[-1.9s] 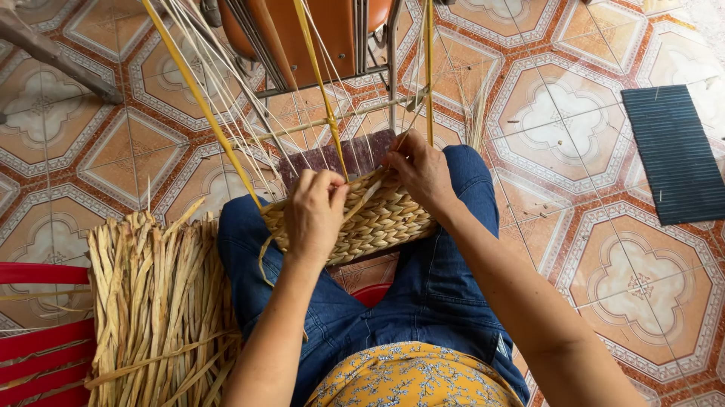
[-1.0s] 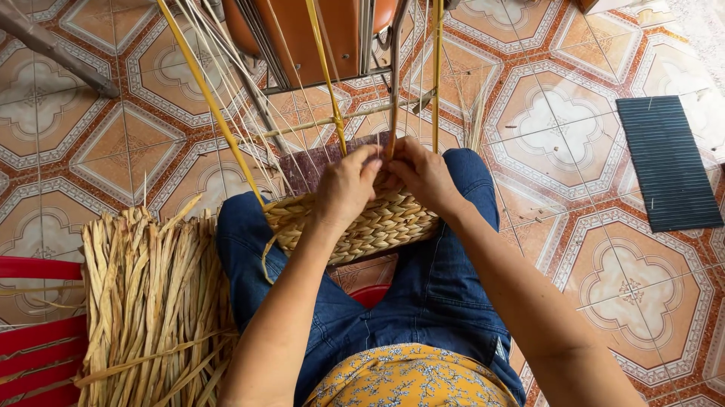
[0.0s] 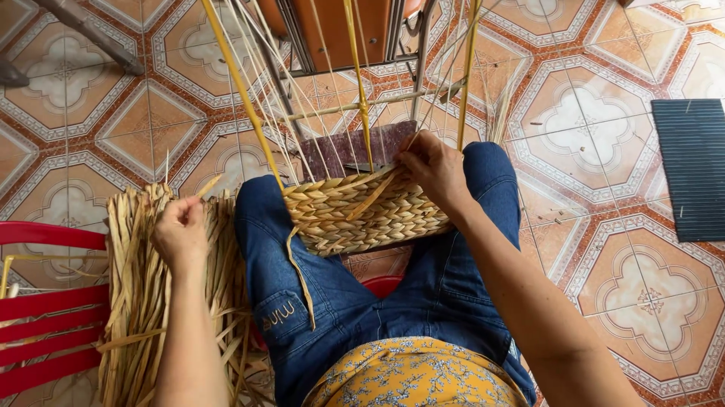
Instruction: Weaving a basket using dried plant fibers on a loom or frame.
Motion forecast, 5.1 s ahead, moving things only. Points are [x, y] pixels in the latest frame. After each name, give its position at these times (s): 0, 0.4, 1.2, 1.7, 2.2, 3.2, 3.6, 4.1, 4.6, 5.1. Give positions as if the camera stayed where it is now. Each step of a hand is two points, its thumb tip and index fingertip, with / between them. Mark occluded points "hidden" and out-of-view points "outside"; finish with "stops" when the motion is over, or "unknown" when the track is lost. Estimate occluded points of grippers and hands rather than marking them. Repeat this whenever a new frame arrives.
long dried fiber strand: hidden hidden [237, 166] [277, 264] [272, 265] [345, 210] [283, 260] [257, 280] [205, 210] [263, 227]
short dried fiber strand: [372, 198] [371, 199] [377, 198] hidden hidden [389, 201] [389, 201] [389, 201] [389, 201] hidden
left hand: [196, 206]/[195, 205] [203, 232]/[192, 226] [249, 171]/[232, 145] [401, 169]/[402, 160] [403, 170]/[396, 164] [350, 173]/[344, 175] [395, 176]/[388, 175] [375, 167]/[378, 173] [343, 92]/[339, 55] [401, 172]/[399, 165]
right hand: [401, 154]/[404, 151] [401, 155]/[403, 152] [406, 154]/[407, 147] [418, 169]/[421, 164] [416, 186]/[419, 179] [430, 144]/[431, 131] [431, 165]/[429, 163] [432, 186]/[428, 180] [433, 189]/[430, 182] [425, 197]/[423, 190]

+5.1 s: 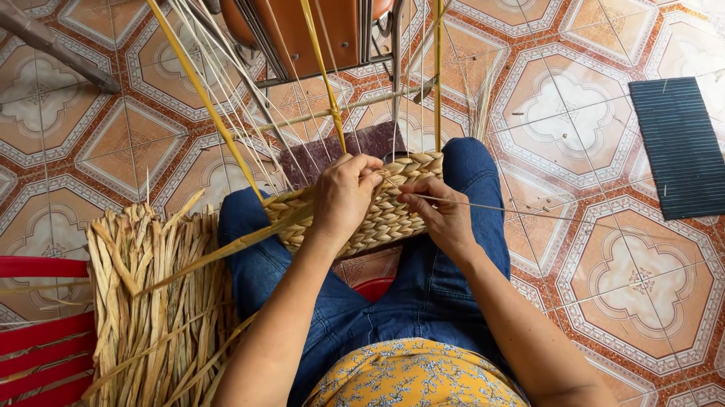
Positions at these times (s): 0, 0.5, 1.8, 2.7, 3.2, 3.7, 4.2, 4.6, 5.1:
long dried fiber strand: [244, 241] [251, 249] [254, 293] [244, 311] [237, 276] [223, 99] [218, 133] [406, 65] [310, 181]
short dried fiber strand: hidden hidden [303, 168] [168, 124] [257, 211] [242, 225] [245, 245] stops
left hand: [379, 174]/[377, 167] [375, 173]/[370, 169] [351, 155]/[355, 159] [336, 178]/[331, 160] [337, 201]/[345, 169] [356, 196]/[340, 177] [339, 154]/[328, 122] [352, 153]/[330, 139] [287, 213]/[294, 205]
right hand: [405, 197]/[403, 190] [383, 152]/[387, 153] [365, 160]/[366, 156] [358, 172]/[358, 159] [378, 147]/[375, 142] [360, 163]/[363, 149] [352, 151]/[357, 149] [350, 161]/[358, 159] [355, 166]/[351, 154]

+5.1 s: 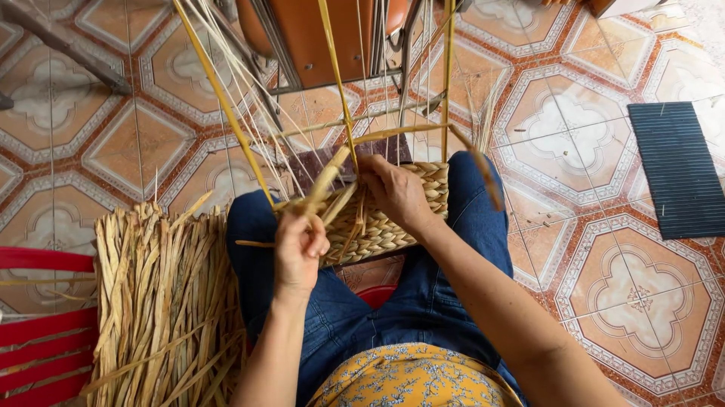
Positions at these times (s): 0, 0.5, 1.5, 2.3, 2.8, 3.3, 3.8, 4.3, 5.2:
long dried fiber strand: [323, 187] [313, 178] [198, 250] [204, 269] [225, 291] [255, 274] [255, 270] [260, 266] [252, 273]
short dried fiber strand: [256, 244] [256, 244] hidden [308, 155] [249, 145] [244, 226] [256, 235] [262, 231] [252, 239]
left hand: [299, 217]/[306, 209] [274, 212]/[260, 219] [326, 197]/[328, 193] [292, 164]/[322, 181] [320, 205]/[309, 199] [199, 260]/[191, 265] [182, 233]/[180, 236] [175, 228]/[164, 234] [159, 234]/[150, 226]
right hand: [366, 174]/[362, 163] [423, 164]/[415, 158] [348, 197]/[345, 173] [353, 172]/[353, 170] [350, 183]/[350, 176] [347, 175]/[355, 169] stops

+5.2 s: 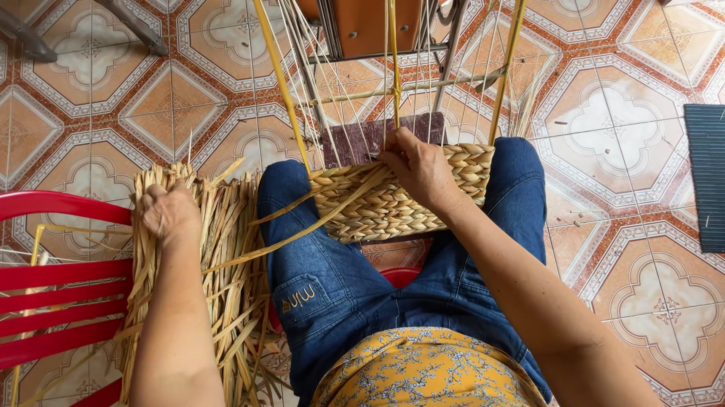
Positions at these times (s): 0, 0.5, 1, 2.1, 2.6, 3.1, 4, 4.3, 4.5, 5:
long dried fiber strand: [278, 244] [278, 243] [280, 238] [269, 218] [266, 226] [266, 224] [327, 196] [337, 192] [269, 222] [270, 229]
long dried fiber strand: [159, 190] [142, 136] [83, 131] [252, 266] [244, 259] [278, 135] [181, 186] [220, 184] [236, 186] [245, 193]
short dried fiber strand: [285, 209] [286, 208] [288, 203] [280, 191] [277, 214] [263, 217] [261, 215] [261, 215] [261, 214] [267, 213]
left hand: [185, 196]/[178, 187] [142, 144]/[138, 143] [115, 103]/[110, 76] [380, 169]/[372, 169] [357, 190]/[360, 165] [353, 170]/[349, 177] [309, 158]/[265, 116] [326, 172]/[314, 173] [371, 188]/[349, 176] [354, 165]/[346, 164]
right hand: [383, 154]/[391, 149] [385, 153]/[393, 148] [389, 151]/[396, 146] [394, 185]/[398, 179] [388, 138]/[391, 138] [372, 159]/[376, 155] [370, 164]/[372, 162] [373, 151]/[379, 149] [372, 152]/[376, 149] [366, 168]/[363, 150]

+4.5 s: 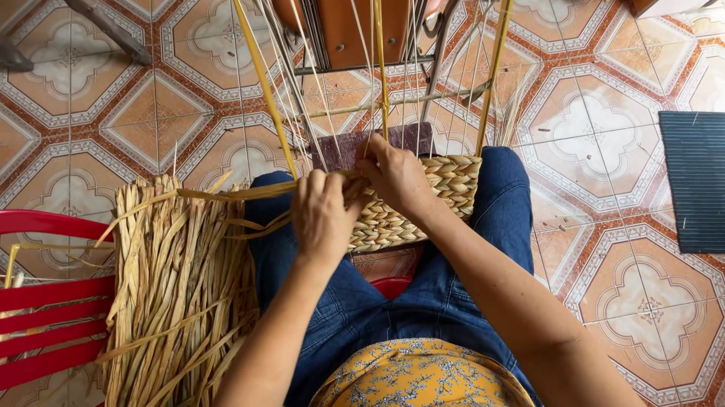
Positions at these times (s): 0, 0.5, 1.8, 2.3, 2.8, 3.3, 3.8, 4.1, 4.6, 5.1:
long dried fiber strand: [227, 196] [236, 203] [223, 232] [200, 242] [215, 239] [222, 235] [212, 241] [199, 242] [293, 150] [236, 100]
short dried fiber strand: [252, 224] [258, 223] [312, 135] [274, 209] [263, 160] [310, 172] hidden hidden hidden hidden
left hand: [363, 195]/[340, 184] [345, 173]/[337, 172] [334, 147]/[334, 149] [255, 182]/[285, 176] [323, 178]/[312, 169] [316, 177]/[290, 171] [322, 216]/[308, 178] [312, 204]/[319, 192] [322, 169]/[328, 161] [162, 168]/[212, 167]
right hand: [362, 159]/[366, 157] [357, 176]/[354, 158] [353, 162]/[359, 153] [343, 165]/[349, 169] [339, 174]/[339, 159] [336, 178]/[344, 169] [347, 159]/[351, 151] [334, 184]/[335, 169] [337, 165]/[342, 163] [334, 161]/[332, 162]

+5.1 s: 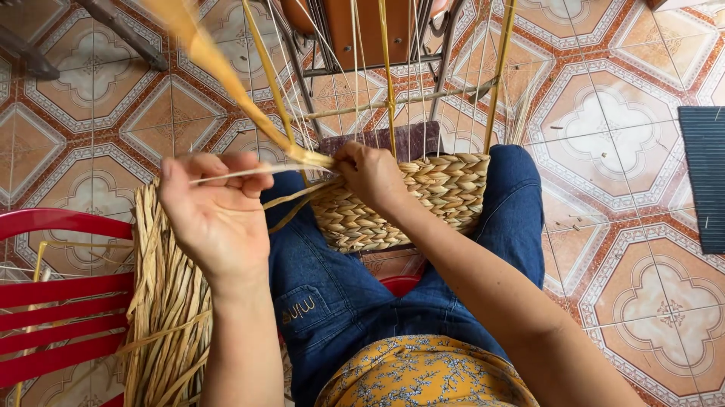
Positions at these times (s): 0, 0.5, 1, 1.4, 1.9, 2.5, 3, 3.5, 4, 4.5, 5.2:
long dried fiber strand: [244, 102] [258, 176] [230, 205] [299, 191] [295, 135] [252, 143] [282, 181] [290, 194] [259, 199] [263, 110] [286, 70]
left hand: [172, 167]/[220, 166] [291, 203]/[272, 195] [318, 207]/[298, 194] [302, 193]/[295, 186] [311, 159]/[313, 161] [232, 152]/[260, 169] [299, 167]/[267, 134] [302, 204]/[283, 186] [256, 207]/[254, 195] [315, 206]/[309, 204] [276, 161]/[294, 159]
right hand: [339, 160]/[338, 161] [335, 169]/[339, 164] [335, 161]/[339, 160] [320, 190]/[320, 176] [330, 170]/[335, 163] [324, 164]/[326, 158] [317, 180]/[316, 170] [320, 169]/[324, 160] [296, 198]/[301, 185] [312, 170]/[318, 159] [318, 184]/[311, 169]

